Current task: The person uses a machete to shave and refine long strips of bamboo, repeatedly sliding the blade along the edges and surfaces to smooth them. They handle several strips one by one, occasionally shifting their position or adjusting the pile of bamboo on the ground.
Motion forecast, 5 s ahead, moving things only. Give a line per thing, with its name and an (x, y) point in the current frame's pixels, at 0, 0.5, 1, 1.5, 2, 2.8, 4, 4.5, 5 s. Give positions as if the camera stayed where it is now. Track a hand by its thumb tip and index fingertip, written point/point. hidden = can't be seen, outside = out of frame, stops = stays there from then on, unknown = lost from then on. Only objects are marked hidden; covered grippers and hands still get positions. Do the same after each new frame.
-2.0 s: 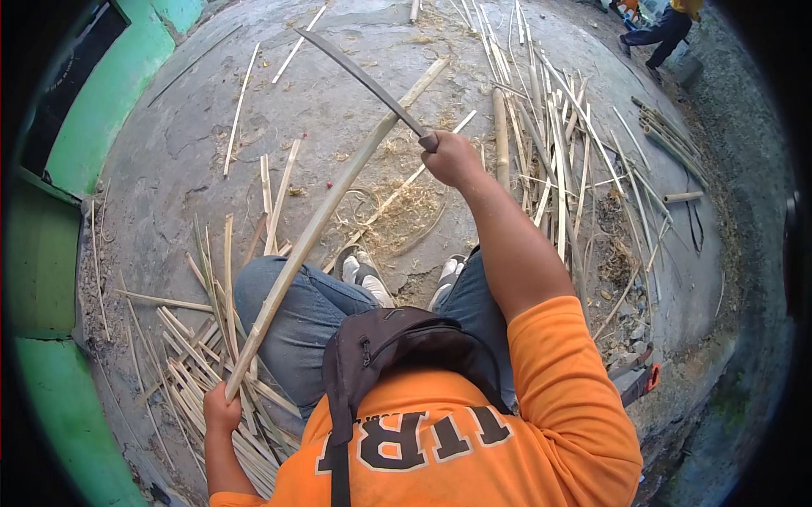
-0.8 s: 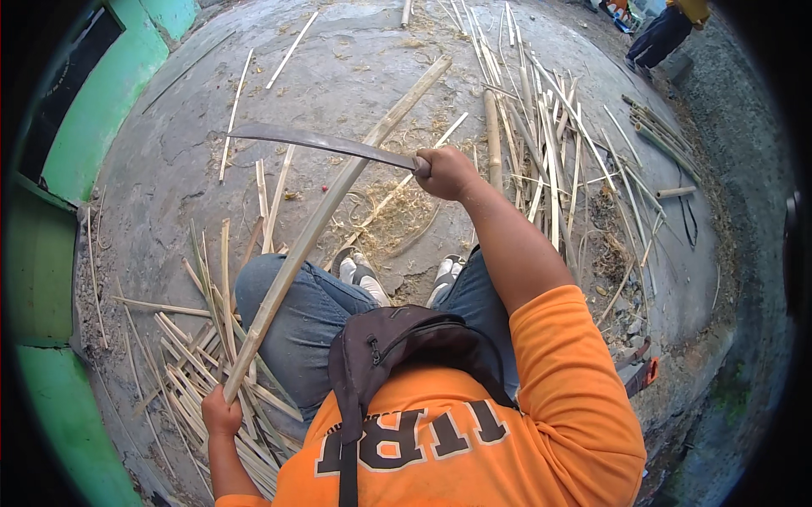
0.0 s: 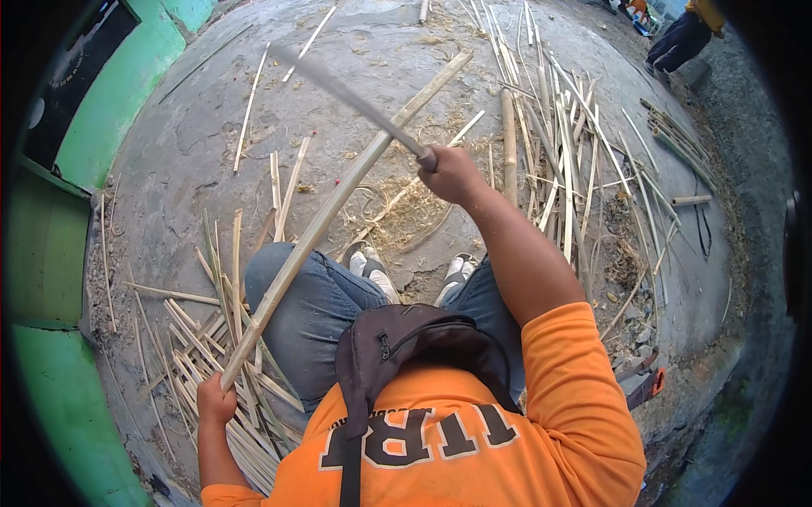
machete: (358, 103) (353, 110) (388, 79) (373, 104) (350, 116) (302, 177) (326, 149) (307, 161) (318, 150)
long bamboo strip: (326, 212) (323, 195) (328, 201) (321, 202) (315, 194) (321, 202) (323, 219) (317, 209) (322, 208)
left hand: (231, 383)/(228, 383) (230, 381)/(226, 384) (225, 381)/(220, 384) (232, 376)/(217, 382) (238, 376)/(234, 389) (244, 378)/(245, 394) (253, 374)/(252, 390) (246, 366)/(254, 390) (247, 367)/(252, 388)
right hand: (421, 165)/(422, 163) (423, 159)/(424, 157) (448, 146)/(448, 141) (444, 155)/(445, 151) (433, 155)/(435, 151) (394, 197)/(390, 191) (396, 185)/(395, 184) (383, 192)/(384, 189) (393, 182)/(393, 183)

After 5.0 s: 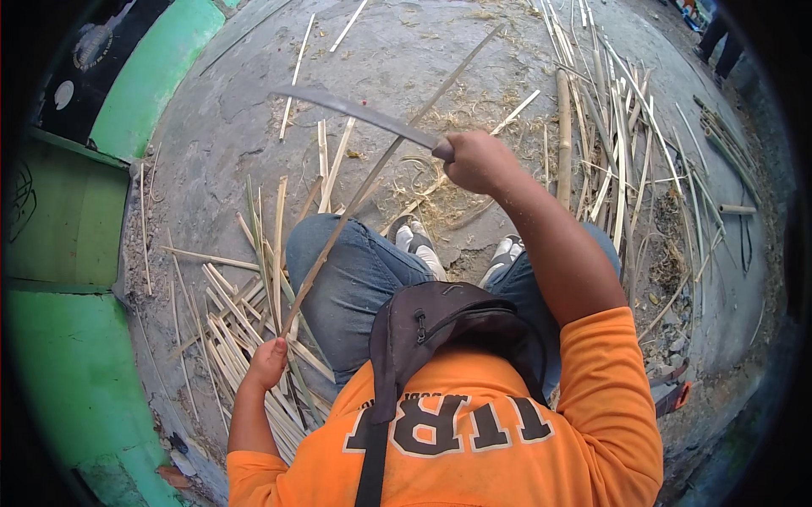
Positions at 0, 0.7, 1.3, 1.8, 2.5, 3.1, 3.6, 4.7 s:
machete: (370, 117) (354, 166) (352, 169) (387, 115) (421, 76) (436, 46) (429, 20) (227, 311)
long bamboo strip: (372, 176) (370, 177) (372, 161) (376, 173) (379, 178) (378, 153) (371, 149) (384, 103)
right hand: (449, 154)/(449, 155) (450, 168)/(450, 169) (450, 167)/(451, 168) (471, 150)/(470, 147) (482, 132)/(492, 127) (455, 111)/(477, 130) (498, 107)/(456, 131) outside/(464, 389)

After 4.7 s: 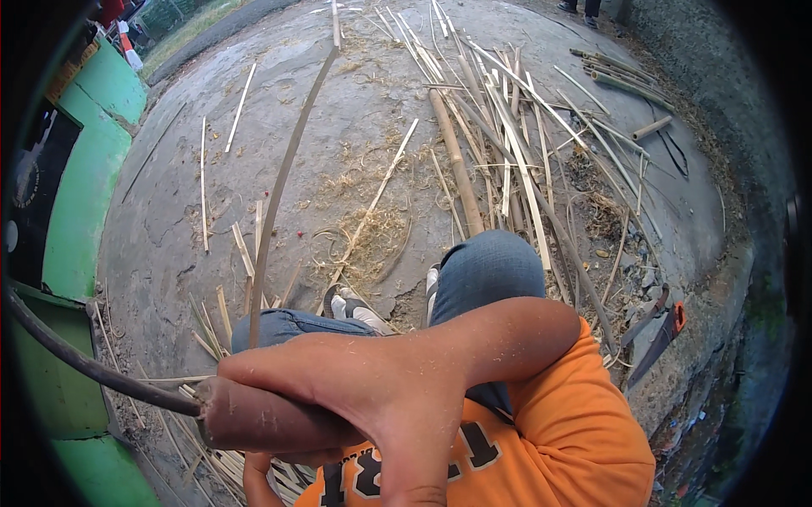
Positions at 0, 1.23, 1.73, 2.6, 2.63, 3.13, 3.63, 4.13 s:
machete: (133, 388) (272, 238) (264, 234) (260, 245) (260, 246) (253, 277) (242, 294) (248, 293)
long bamboo strip: (277, 193) (298, 257) (275, 260) (277, 263) (276, 263) (277, 265) stops
left hand: (250, 427)/(270, 434) (255, 423)/(267, 432) (252, 417)/(273, 438) (254, 415)/(274, 440) (253, 415)/(274, 440) (260, 418)/(276, 437) (267, 420)/(276, 434) (269, 420)/(275, 437)
right hand: outside/(303, 426) (345, 238)/(345, 227) (336, 241)/(340, 234) (331, 242)/(337, 239) (331, 244)/(337, 241) (329, 261)/(328, 256) (318, 273)/(316, 270) (317, 265)/(318, 260)

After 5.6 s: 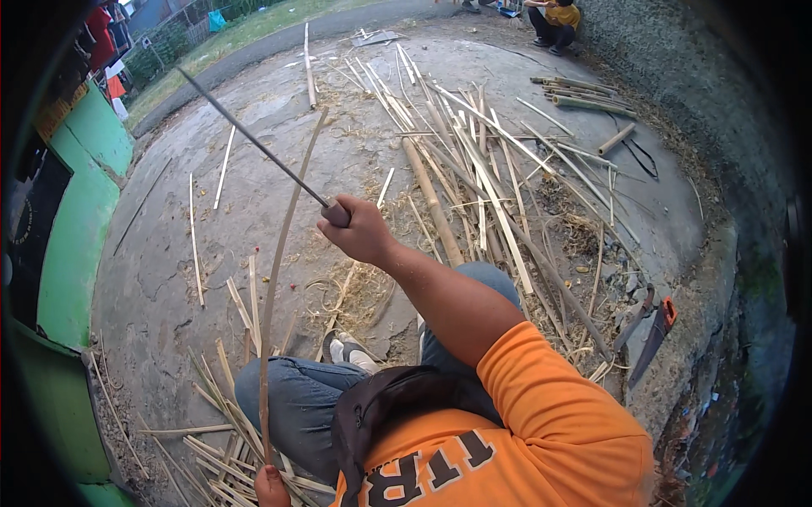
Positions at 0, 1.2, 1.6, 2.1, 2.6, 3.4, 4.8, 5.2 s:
machete: (273, 156) (263, 305) (263, 269) (261, 280) (264, 301) (261, 269) (256, 347) (262, 342)
long bamboo strip: (273, 279) (273, 283) (277, 285) (283, 297) (290, 306) (289, 311) (290, 304) (294, 312)
left hand: (267, 461)/(278, 475) (268, 457)/(284, 480) (273, 458)/(291, 474) (277, 459)/(292, 478) (285, 461)/(292, 475) (286, 461)/(290, 474) (281, 462)/(291, 477) (279, 461)/(289, 478)
right hand: (324, 224)/(336, 218) (336, 290)/(332, 286) (336, 277)/(335, 276) (334, 286)/(330, 284) (334, 288)/(335, 286) (331, 273)/(334, 272) (324, 307)/(326, 305) (331, 311)/(329, 311)

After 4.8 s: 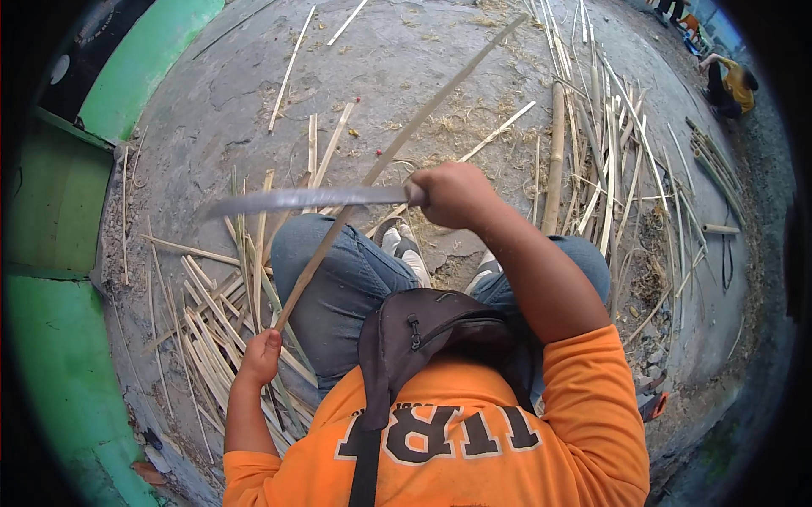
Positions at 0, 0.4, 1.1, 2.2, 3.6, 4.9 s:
machete: (324, 196) (333, 195) (372, 138) (360, 186) (440, 45) (350, 142)
long bamboo strip: (378, 169) (380, 179) (389, 173) (400, 155) (398, 153) (373, 163)
right hand: (425, 192)/(427, 192) (430, 201)/(426, 199) (465, 160)/(464, 164) (465, 159)/(471, 159) (502, 106)/(506, 114) (443, 159)/(443, 159)

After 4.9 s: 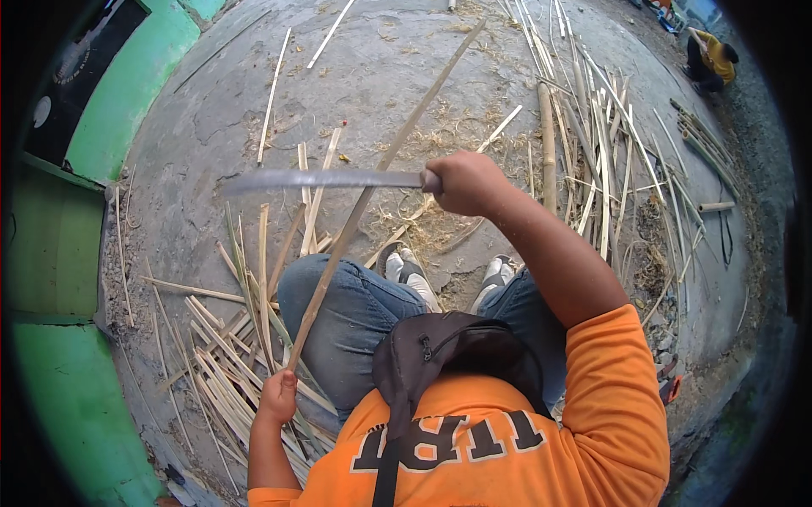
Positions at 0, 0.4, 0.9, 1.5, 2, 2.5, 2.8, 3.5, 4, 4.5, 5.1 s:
machete: (343, 179) (329, 222) (331, 221) (343, 199) (334, 198) (348, 162) (346, 170) (324, 202) (332, 195) (338, 172) (321, 219)
right hand: (439, 186)/(438, 185) (432, 197)/(433, 196) (435, 200)/(432, 199) (443, 191)/(440, 189) (434, 192)/(434, 191) (441, 179)/(440, 178) (436, 191)/(433, 190) (427, 200)/(423, 197) (439, 193)/(436, 190) (432, 192)/(431, 189) (427, 200)/(427, 198)

